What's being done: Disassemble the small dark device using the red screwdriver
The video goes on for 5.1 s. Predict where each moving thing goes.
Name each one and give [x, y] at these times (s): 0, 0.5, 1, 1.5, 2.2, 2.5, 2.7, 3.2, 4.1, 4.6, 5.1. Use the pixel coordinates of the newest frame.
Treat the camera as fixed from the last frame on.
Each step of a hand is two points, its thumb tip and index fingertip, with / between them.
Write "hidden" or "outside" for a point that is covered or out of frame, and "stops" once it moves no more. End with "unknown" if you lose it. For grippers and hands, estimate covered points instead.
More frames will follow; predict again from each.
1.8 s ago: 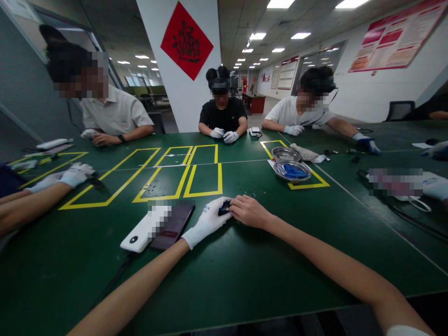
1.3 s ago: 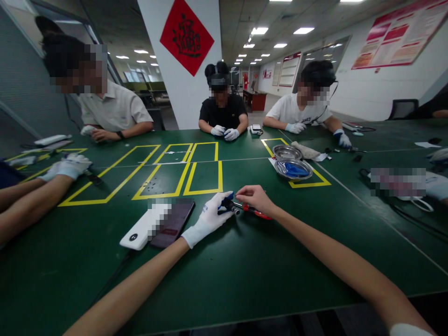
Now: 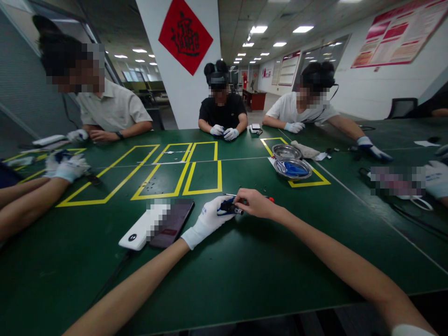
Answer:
small dark device with metal tip: [231, 208] [234, 212] [231, 206] [229, 201] [227, 199] [228, 198] [228, 199] [229, 200] [216, 193] [213, 193] [213, 194]
red and black screwdriver: [269, 199] [256, 193] [256, 193] [256, 193] [256, 193] [256, 193] [256, 193] [256, 193] [250, 194] [258, 188] [254, 198]
left hand: [233, 214]/[232, 198] [236, 221]/[236, 202] [234, 212]/[233, 202] [227, 200]/[232, 197] [226, 197]/[232, 196] [228, 200]/[233, 196] [229, 202]/[233, 195] [231, 203]/[233, 195] [224, 198]/[220, 189] [220, 196]/[215, 187] [219, 196]/[216, 188]
right hand: [237, 205]/[236, 206] [239, 210]/[237, 208] [237, 206]/[236, 205] [237, 205]/[233, 202] [237, 204]/[231, 197] [237, 205]/[231, 197] [237, 205]/[231, 197] [238, 206]/[232, 201] [249, 197]/[245, 190] [257, 190]/[252, 185] [253, 198]/[247, 190]

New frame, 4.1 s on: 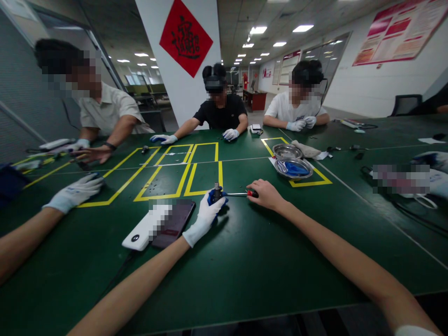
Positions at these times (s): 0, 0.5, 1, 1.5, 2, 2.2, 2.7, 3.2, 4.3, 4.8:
small dark device with metal tip: [217, 194] [213, 193] [213, 194] [214, 194] [213, 193] [215, 193] [221, 197] [224, 199] [227, 202] [227, 202]
red and black screwdriver: [250, 194] [259, 189] [254, 198] [252, 184] [256, 195] [256, 195] [257, 195] [262, 191] stops
left hand: [225, 198]/[220, 190] [220, 196]/[215, 188] [220, 196]/[216, 189] [219, 196]/[217, 190] [219, 195]/[214, 186] [221, 197]/[218, 187] [225, 201]/[223, 189] [226, 205]/[224, 194] [229, 207]/[230, 198] [227, 206]/[227, 193]
right hand: [250, 198]/[245, 190] [257, 190]/[252, 185] [253, 199]/[247, 190] [254, 190]/[250, 184] [262, 200]/[262, 192] [264, 199]/[265, 193] [265, 198]/[267, 190] [270, 192]/[274, 186] [269, 195]/[273, 186] [271, 191]/[275, 186]

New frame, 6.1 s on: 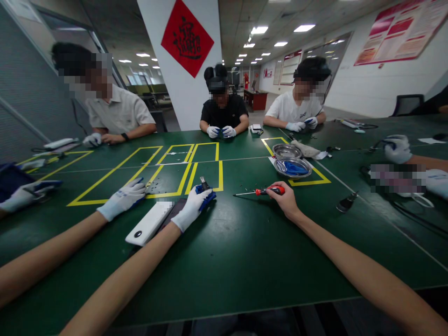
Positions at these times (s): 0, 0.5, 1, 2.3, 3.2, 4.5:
small dark device with metal tip: [205, 187] [168, 168] hidden [170, 174] stops
small dark device with metal tip: [346, 203] [346, 203] [346, 203] [341, 203] [234, 200] [229, 183]
red and black screwdriver: [261, 192] [261, 191] [259, 192] [245, 216] [237, 219] [237, 219]
left hand: [213, 189]/[208, 187] [179, 171]/[169, 168] [189, 165]/[178, 153] [239, 222]/[244, 211] [239, 207]/[239, 193] [236, 187]/[234, 183]
right hand: [268, 191]/[272, 187] [268, 191]/[272, 187] [267, 191]/[270, 188] [327, 204]/[336, 206] [251, 205]/[248, 203] [241, 185]/[241, 186]

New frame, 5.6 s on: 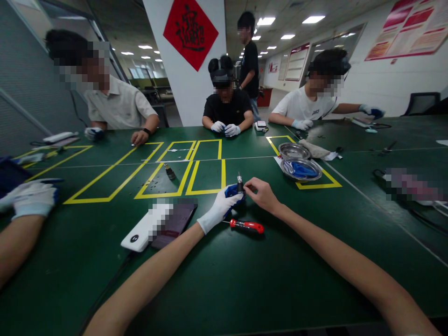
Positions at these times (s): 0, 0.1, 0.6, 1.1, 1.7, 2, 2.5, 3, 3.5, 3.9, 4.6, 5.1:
right hand: [246, 189]/[245, 189] [247, 189]/[244, 190] [247, 189]/[244, 190] [248, 189]/[246, 190] [248, 191]/[245, 191] [252, 185]/[247, 184] [264, 185]/[264, 184] [260, 184]/[260, 185] [248, 187]/[245, 187] stops

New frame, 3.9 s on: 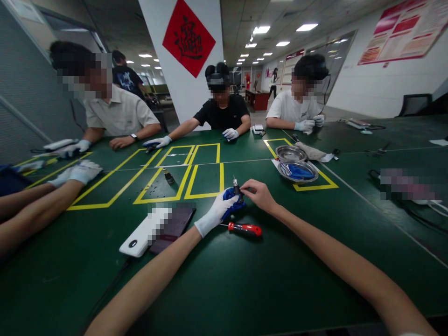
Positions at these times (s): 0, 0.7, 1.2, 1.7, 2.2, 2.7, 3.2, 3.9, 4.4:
right hand: [243, 191]/[240, 191] [245, 193]/[241, 190] [244, 193]/[241, 193] [242, 192]/[243, 192] [243, 192]/[243, 192] [243, 194]/[240, 195] [253, 184]/[250, 181] [267, 187]/[266, 186] [269, 188]/[268, 187]

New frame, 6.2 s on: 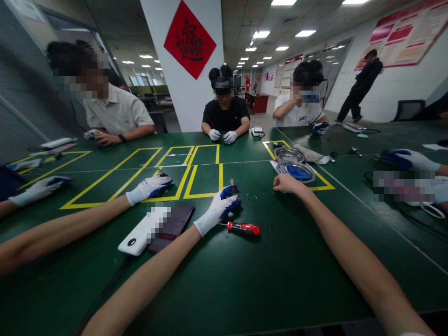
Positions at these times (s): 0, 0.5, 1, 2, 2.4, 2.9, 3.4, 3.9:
right hand: [275, 190]/[274, 189] [272, 191]/[268, 191] [265, 193]/[265, 193] [241, 189]/[241, 190] [241, 192]/[240, 194] [242, 195]/[237, 193] [242, 198]/[238, 195] [241, 232]/[239, 214]

